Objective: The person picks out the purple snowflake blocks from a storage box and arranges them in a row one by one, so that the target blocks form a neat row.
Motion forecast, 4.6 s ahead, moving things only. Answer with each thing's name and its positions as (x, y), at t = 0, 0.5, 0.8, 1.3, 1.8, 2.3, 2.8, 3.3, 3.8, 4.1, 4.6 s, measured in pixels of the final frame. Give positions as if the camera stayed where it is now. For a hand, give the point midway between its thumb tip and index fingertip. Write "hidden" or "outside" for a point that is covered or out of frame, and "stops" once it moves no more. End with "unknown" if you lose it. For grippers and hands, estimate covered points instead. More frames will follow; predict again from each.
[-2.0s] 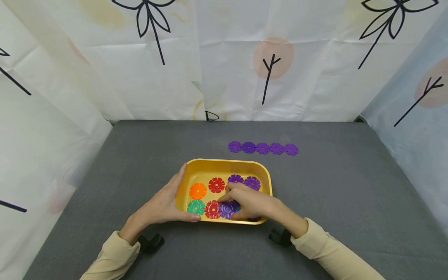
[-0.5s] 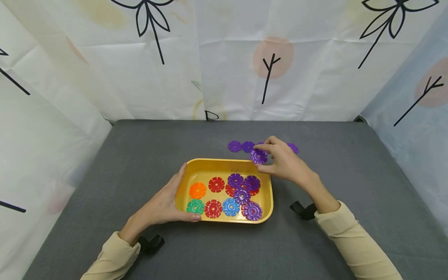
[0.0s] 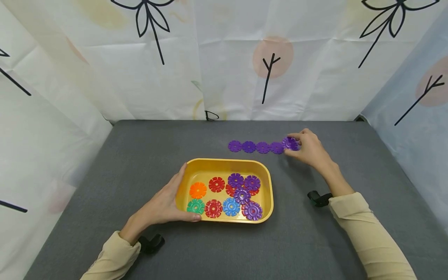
purple snowflake block: (291, 144) (308, 146) (309, 147) (306, 148) stops
purple snowflake block: (242, 195) (242, 195) (242, 195) (242, 195) (242, 195) (242, 195) (242, 193) (241, 195) (238, 198) (239, 188) (273, 151)
right hand: (287, 144) (305, 146) (306, 147) (304, 148) (281, 145) (246, 169) (235, 197) (235, 201) (234, 202) (235, 191) (270, 154)

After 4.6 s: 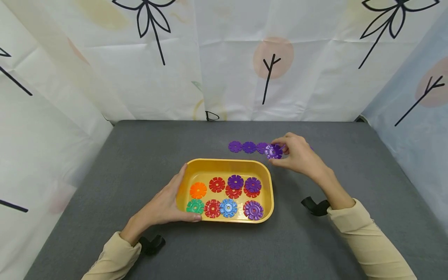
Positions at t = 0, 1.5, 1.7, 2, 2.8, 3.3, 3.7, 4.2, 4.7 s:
purple snowflake block: (274, 152) (321, 150) stops
purple snowflake block: (235, 182) (235, 182) (235, 182) (235, 182) (235, 182) (236, 182) (235, 186) (234, 187) (238, 173)
right hand: (271, 154) (321, 151) (314, 147) (294, 141) (240, 174) (229, 188) (229, 190) (228, 191) (233, 176)

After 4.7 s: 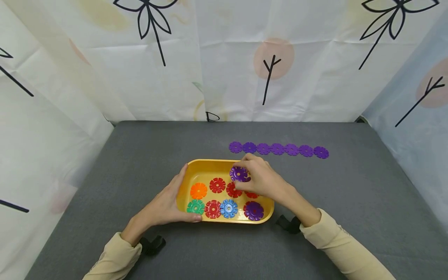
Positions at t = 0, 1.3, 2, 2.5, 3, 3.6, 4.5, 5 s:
purple snowflake block: (239, 173) (330, 146) (337, 152) stops
purple snowflake block: (252, 185) (252, 185) (252, 185) (252, 185) (252, 185) (252, 185) (249, 185) (239, 187)
right hand: (233, 176) (327, 146) (337, 153) (335, 152) (325, 147) (276, 152) (238, 186) (233, 190)

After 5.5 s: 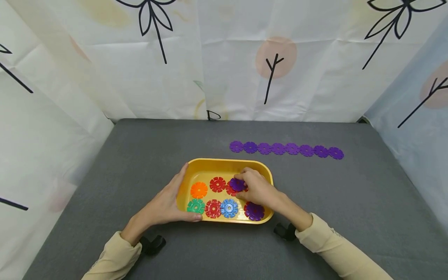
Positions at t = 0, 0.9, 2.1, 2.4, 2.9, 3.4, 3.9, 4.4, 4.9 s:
purple snowflake block: (237, 184) (235, 183) (307, 146) (330, 147) (350, 152) (351, 153) (351, 154) (351, 154) hidden
right hand: (234, 187) (230, 187) (304, 147) (328, 146) (353, 151) (355, 154) (355, 154) (355, 154) (320, 141)

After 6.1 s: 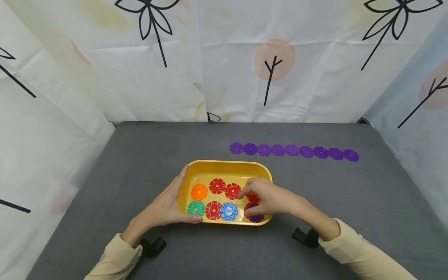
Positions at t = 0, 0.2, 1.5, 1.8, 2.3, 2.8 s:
purple snowflake block: (255, 213) (253, 212) (241, 203) (243, 190) (271, 159) (327, 140)
right hand: (241, 210) (245, 214) (235, 208) (238, 194) (267, 161) (319, 141)

